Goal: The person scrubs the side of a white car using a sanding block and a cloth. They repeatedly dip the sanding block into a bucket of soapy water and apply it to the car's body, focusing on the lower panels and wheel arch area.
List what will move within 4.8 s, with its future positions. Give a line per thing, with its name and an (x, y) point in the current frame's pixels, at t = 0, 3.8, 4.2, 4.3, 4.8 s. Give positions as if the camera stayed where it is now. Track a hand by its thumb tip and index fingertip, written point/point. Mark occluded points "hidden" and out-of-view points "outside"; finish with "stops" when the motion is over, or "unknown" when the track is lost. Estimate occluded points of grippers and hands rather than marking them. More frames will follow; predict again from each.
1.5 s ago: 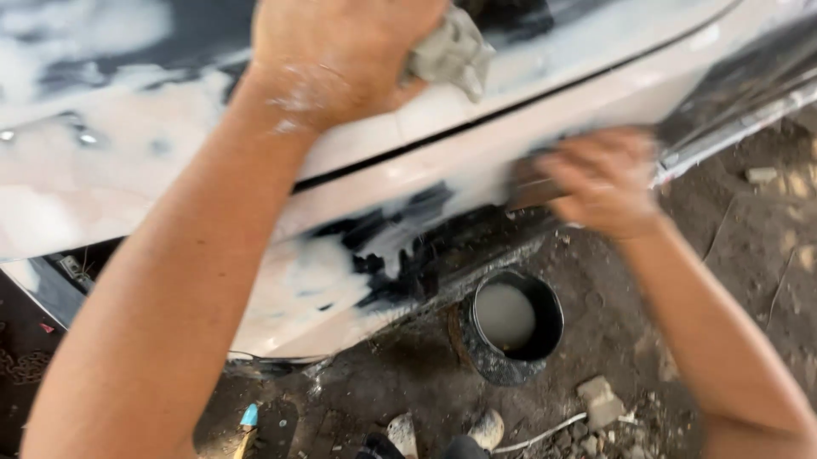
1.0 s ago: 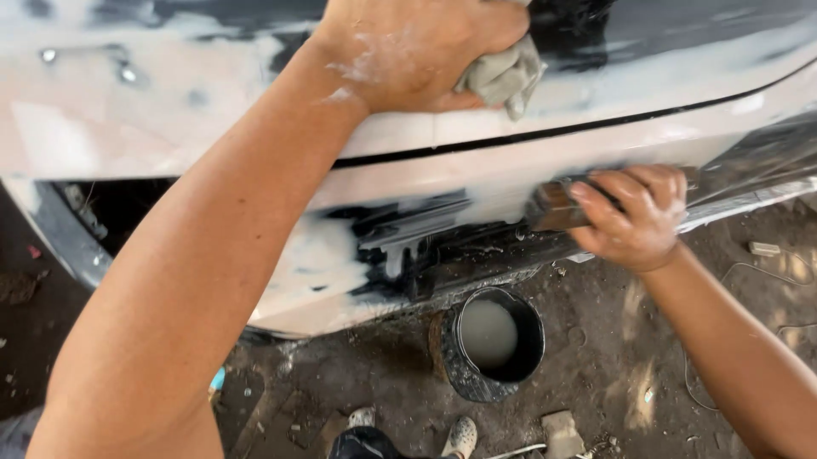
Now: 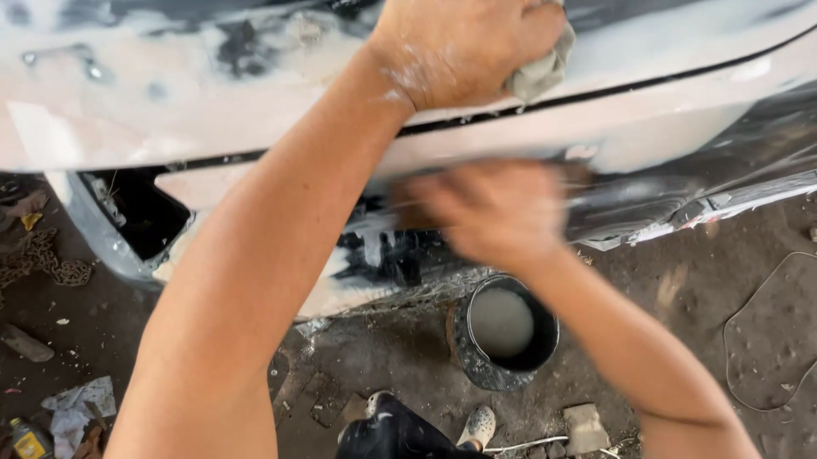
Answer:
wooden sanding block wrapped in sandpaper: (485, 194) (504, 186) (614, 152) (456, 209) (653, 287)
crumpled grey cloth: (540, 64) hidden (416, 67) (411, 69) (431, 245)
right hand: (461, 193)/(451, 162) (480, 188)/(491, 172) (543, 179)/(567, 143) (466, 198)/(454, 173) (648, 267)/(691, 243)

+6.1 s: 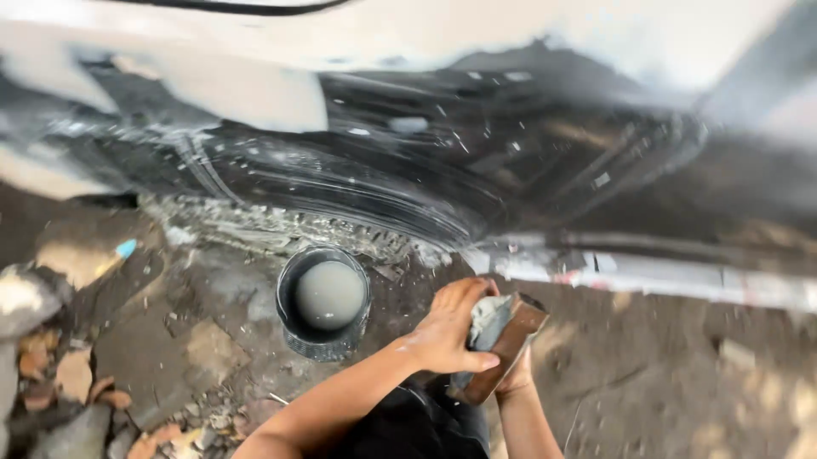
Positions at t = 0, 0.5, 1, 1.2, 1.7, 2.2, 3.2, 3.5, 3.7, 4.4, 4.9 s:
wooden sanding block wrapped in sandpaper: (503, 347) (426, 296) (214, 128) (203, 83) (119, 65) (1, 42) (114, 44) (174, 62) (46, 63) (72, 74) (183, 60)
crumpled grey cloth: (485, 315) (430, 254) (141, 94) outside outside outside outside outside outside outside outside
left hand: (491, 365)/(486, 293) (444, 299)/(390, 281) (189, 114)/(136, 125) (170, 64)/(102, 84) (75, 47)/outside (10, 17)/outside (88, 26)/outside (124, 44)/(21, 36) (70, 50)/outside (88, 60)/(18, 71) (143, 50)/(49, 51)
right hand: (518, 301)/(486, 281) (431, 259)/(409, 231) (124, 85)/(97, 72) outside outside outside outside outside outside outside outside

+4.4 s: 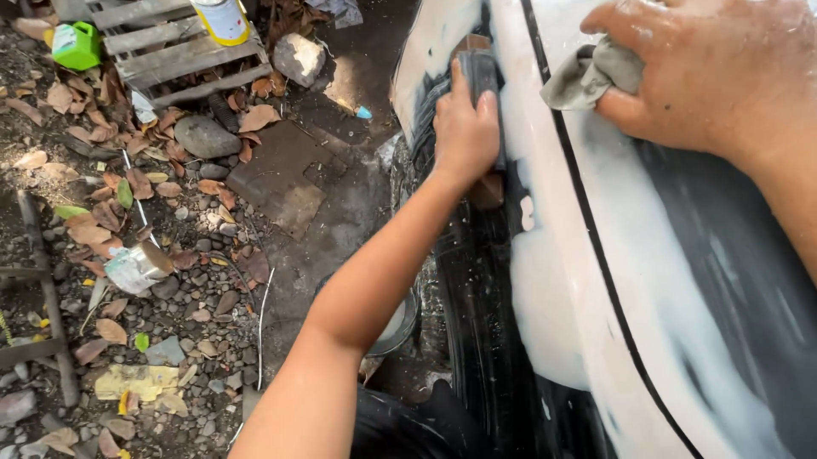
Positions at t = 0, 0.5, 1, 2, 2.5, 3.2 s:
wooden sanding block wrapped in sandpaper: (480, 121) (526, 211) (539, 217) (506, 228) (506, 185) (523, 238)
crumpled grey cloth: (592, 74) (603, 76) (613, 80) (607, 76) (613, 79) (625, 87)
left hand: (496, 130)/(467, 87) (521, 180)/(490, 120) (537, 184)/(506, 124) (501, 180)/(475, 138) (512, 168)/(485, 122) (514, 184)/(483, 143)
right hand: (614, 87)/(608, 23) (608, 83)/(605, 20) (626, 84)/(623, 25) (615, 83)/(613, 26) (618, 91)/(606, 33) (625, 106)/(615, 38)

